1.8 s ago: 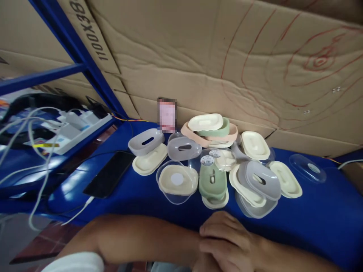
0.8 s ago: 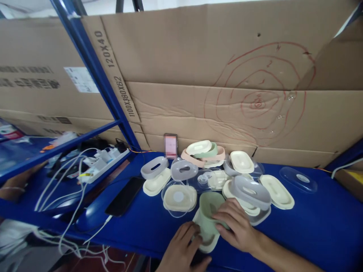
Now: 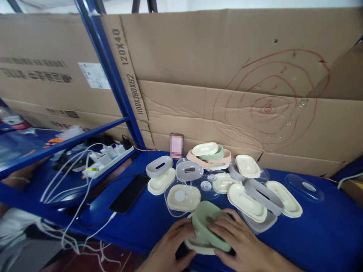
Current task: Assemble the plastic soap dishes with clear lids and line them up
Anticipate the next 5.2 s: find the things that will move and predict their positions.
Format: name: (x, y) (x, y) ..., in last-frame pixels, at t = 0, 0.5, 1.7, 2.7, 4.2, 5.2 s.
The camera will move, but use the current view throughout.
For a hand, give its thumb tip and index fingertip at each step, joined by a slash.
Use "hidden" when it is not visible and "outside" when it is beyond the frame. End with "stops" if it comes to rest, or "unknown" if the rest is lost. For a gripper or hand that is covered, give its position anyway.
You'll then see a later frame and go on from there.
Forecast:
green slotted soap dish: (211, 225) (207, 224) (208, 226) (208, 234) (334, 233) (334, 233)
clear lid with sticker: (204, 187) (204, 187) (204, 187) (210, 230) (334, 229) (334, 229)
clear lid with sticker: (178, 199) (178, 199) (178, 199) (178, 199) (185, 225) (222, 215)
left hand: (191, 253)/(197, 238) (192, 252)/(198, 224) (196, 248)/(203, 231) (200, 256)/(198, 213) (178, 240)/(174, 243) (184, 177)/(188, 176)
right hand: (215, 250)/(206, 229) (220, 254)/(210, 240) (218, 250)/(204, 240) (225, 256)/(214, 228) (261, 264)/(273, 230) (229, 241)/(223, 221)

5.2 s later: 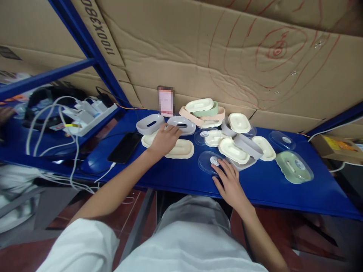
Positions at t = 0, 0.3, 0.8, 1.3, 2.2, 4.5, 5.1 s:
grey slotted soap dish: (181, 125) (177, 144) (183, 166) (191, 174) (188, 172) (321, 176) (321, 176)
cream oval tray: (179, 149) (179, 149) (185, 177) hidden hidden hidden hidden
clear lid with sticker: (205, 137) (205, 137) (205, 137) (205, 137) (203, 139) (322, 174) (322, 174)
clear lid with sticker: (211, 162) (211, 161) (214, 161) (215, 162) (215, 162) (198, 168) (186, 156)
grey slotted soap dish: (248, 146) (248, 146) (248, 146) (248, 146) (248, 146) (249, 145) (208, 170)
cream oval tray: (150, 139) (150, 139) (150, 139) (155, 140) (158, 155) stops
left hand: (177, 134)/(181, 134) (170, 152)/(174, 149) (177, 178)/(184, 173) (163, 152)/(161, 144) (182, 184)/(182, 179) (192, 178)/(195, 171) (173, 168)/(174, 156)
right hand: (215, 177)/(211, 165) (215, 177)/(211, 164) (210, 180)/(207, 164) (199, 189)/(194, 174) (201, 145)/(200, 133) (260, 163)/(261, 150) (214, 189)/(205, 179)

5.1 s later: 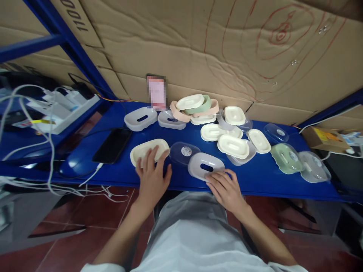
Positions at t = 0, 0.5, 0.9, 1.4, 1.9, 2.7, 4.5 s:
clear lid with sticker: (185, 153) (185, 153) (185, 153) (185, 153) (192, 155) (178, 168) (295, 134)
grey slotted soap dish: (206, 166) (199, 157) (211, 169) (197, 169) (160, 172) (178, 172) (295, 136)
cream oval tray: (149, 152) (174, 180) (195, 172) (197, 181) hidden hidden hidden
left hand: (169, 165)/(170, 153) (168, 193)/(177, 189) (194, 183)/(197, 167) (187, 181)/(188, 176) (154, 185)/(154, 182) (176, 183)/(170, 162) (196, 180)/(201, 174)
right hand: (212, 185)/(203, 176) (203, 171)/(198, 164) (215, 186)/(209, 178) (226, 165)/(222, 153) (195, 165)/(191, 150) (187, 185)/(178, 172) (246, 156)/(246, 141)

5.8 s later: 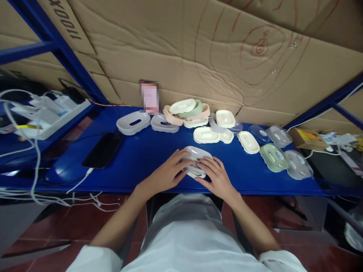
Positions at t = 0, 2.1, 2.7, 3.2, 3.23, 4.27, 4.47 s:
grey slotted soap dish: (197, 156) (192, 167) (187, 170) (186, 171) (186, 172) (258, 130) (259, 133)
clear lid with sticker: (260, 134) (228, 153) (188, 168) (187, 169) (186, 169) (258, 128) (259, 131)
left hand: (186, 171)/(195, 164) (186, 181)/(187, 155) (186, 183)/(185, 155) (187, 183)/(186, 154) (186, 184)/(186, 155) (184, 174)/(189, 161) (189, 164)/(196, 148)
right hand: (198, 180)/(196, 164) (234, 160)/(235, 144) (196, 184)/(188, 172) (196, 184)/(188, 172) (196, 184)/(188, 172) (256, 130)/(262, 124) (247, 140)/(252, 135)

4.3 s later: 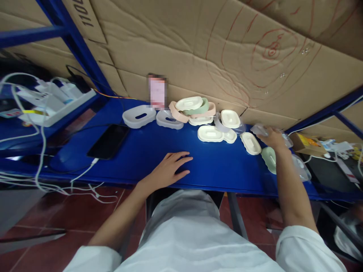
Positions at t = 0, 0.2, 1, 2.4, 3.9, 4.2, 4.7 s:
cream oval tray: (251, 143) (250, 144) (225, 141) stops
cream oval tray: (210, 134) (210, 134) (192, 140) (167, 135) stops
grey slotted soap dish: (222, 125) (222, 125) (221, 127) (201, 144) stops
left hand: (188, 170)/(193, 158) (194, 160)/(201, 145) (203, 158)/(209, 152) (194, 152)/(199, 147) (194, 153)/(200, 135) (193, 151)/(200, 135) (196, 149)/(201, 134)
right hand: (259, 132)/(265, 127) (249, 141)/(254, 137) (218, 134)/(220, 124) (204, 158)/(198, 147) (206, 156)/(204, 138) (201, 158)/(201, 138) (203, 153)/(202, 137)

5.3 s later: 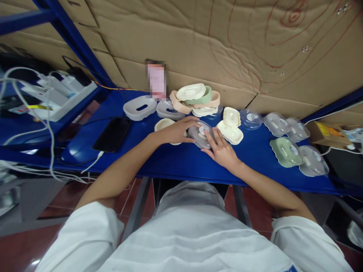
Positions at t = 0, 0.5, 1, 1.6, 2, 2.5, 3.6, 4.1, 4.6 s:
cream oval tray: (230, 132) (230, 132) (230, 132) (230, 132) (230, 132) (230, 132) (210, 132) (222, 140) (230, 142)
cream oval tray: (167, 128) (167, 128) (167, 128) (167, 128) (167, 128) (178, 139) (187, 144) (187, 144) (190, 142)
grey slotted soap dish: (201, 135) (203, 137) (206, 135) (210, 131) (260, 112) (258, 121) stops
clear lid with sticker: (201, 132) (203, 134) (206, 131) (211, 127) (260, 108) (259, 118) stops
clear lid with sticker: (251, 119) (250, 117) (243, 123) (244, 129) stops
pink slotted soap dish: (180, 104) (180, 104) (180, 104) (180, 104) (180, 104) (180, 104) (190, 116) (203, 128) (203, 134)
left hand: (196, 142)/(201, 128) (197, 147)/(204, 126) (200, 148)/(203, 124) (206, 145)/(205, 119) (200, 137)/(205, 123) (190, 133)/(181, 138) (193, 122)/(193, 124) (192, 127)/(196, 117) (180, 151)/(195, 126)
right hand: (202, 151)/(204, 130) (235, 123)/(239, 111) (245, 122)/(248, 118) (226, 138)/(231, 114) (249, 122)/(264, 107) unknown

